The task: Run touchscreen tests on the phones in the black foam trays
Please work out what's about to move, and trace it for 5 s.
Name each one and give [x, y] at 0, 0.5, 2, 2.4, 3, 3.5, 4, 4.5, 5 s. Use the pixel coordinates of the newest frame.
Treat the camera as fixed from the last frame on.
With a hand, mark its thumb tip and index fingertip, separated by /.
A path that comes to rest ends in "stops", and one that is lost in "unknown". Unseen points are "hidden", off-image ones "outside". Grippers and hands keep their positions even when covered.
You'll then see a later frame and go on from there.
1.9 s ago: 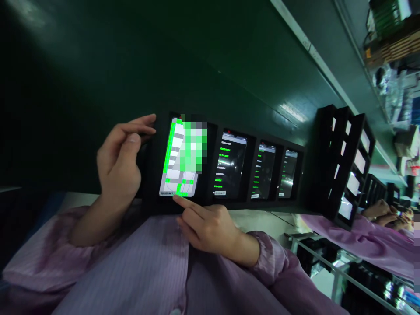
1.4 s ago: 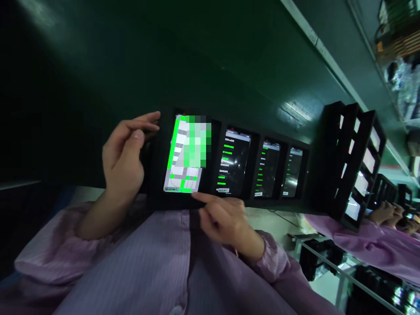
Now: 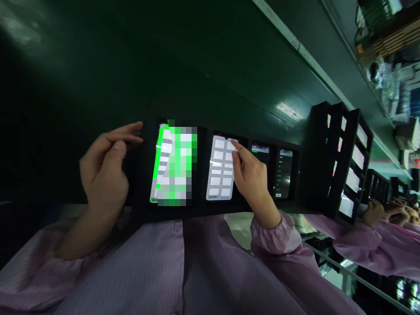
right hand: [234, 151]/[226, 146] [212, 152]/[209, 151] [238, 209]/[238, 224] [238, 190]/[235, 200] [240, 152]/[233, 144] [228, 153]/[222, 144] [230, 191]/[229, 200] [231, 202]/[234, 216] [217, 203]/[218, 211]

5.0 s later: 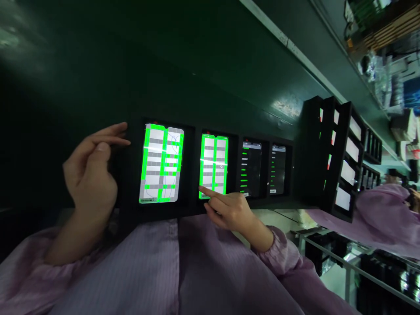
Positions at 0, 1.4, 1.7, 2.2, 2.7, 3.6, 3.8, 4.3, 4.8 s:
left hand: [109, 145]/[127, 144] [108, 142]/[129, 145] [110, 143]/[127, 145] [110, 143]/[130, 144] [105, 139]/[127, 145] [104, 141]/[125, 144] [101, 140]/[125, 143] [104, 139]/[126, 142] [100, 139]/[124, 143]
right hand: [208, 201]/[210, 210] [221, 177]/[214, 184] [231, 169]/[223, 175] [204, 161]/[200, 160] [229, 157]/[220, 155] [195, 164]/[188, 173] [175, 161]/[167, 163] [146, 154]/[151, 154] [141, 134]/[143, 133]

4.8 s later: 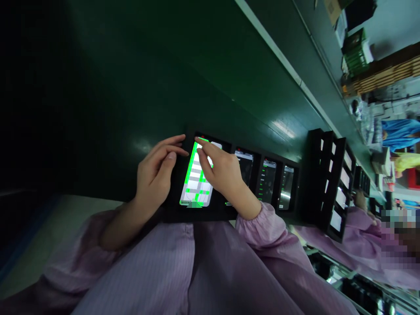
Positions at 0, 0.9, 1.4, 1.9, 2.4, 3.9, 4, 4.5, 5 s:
right hand: [197, 149]/[191, 146] [216, 168]/[209, 163] [207, 178]/[199, 174] [200, 185]/[196, 185] [208, 189]/[203, 190] [220, 208]/[221, 219] [219, 212]/[221, 223] [220, 208]/[218, 217] [200, 220]/[200, 222]

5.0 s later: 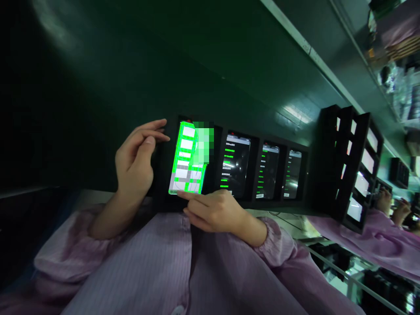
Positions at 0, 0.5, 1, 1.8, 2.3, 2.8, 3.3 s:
right hand: [185, 209]/[190, 211] [175, 182]/[173, 179] [202, 191]/[201, 200] [195, 178]/[190, 181] [175, 179]/[177, 181] [253, 179]/[249, 195] [242, 189]/[237, 202]

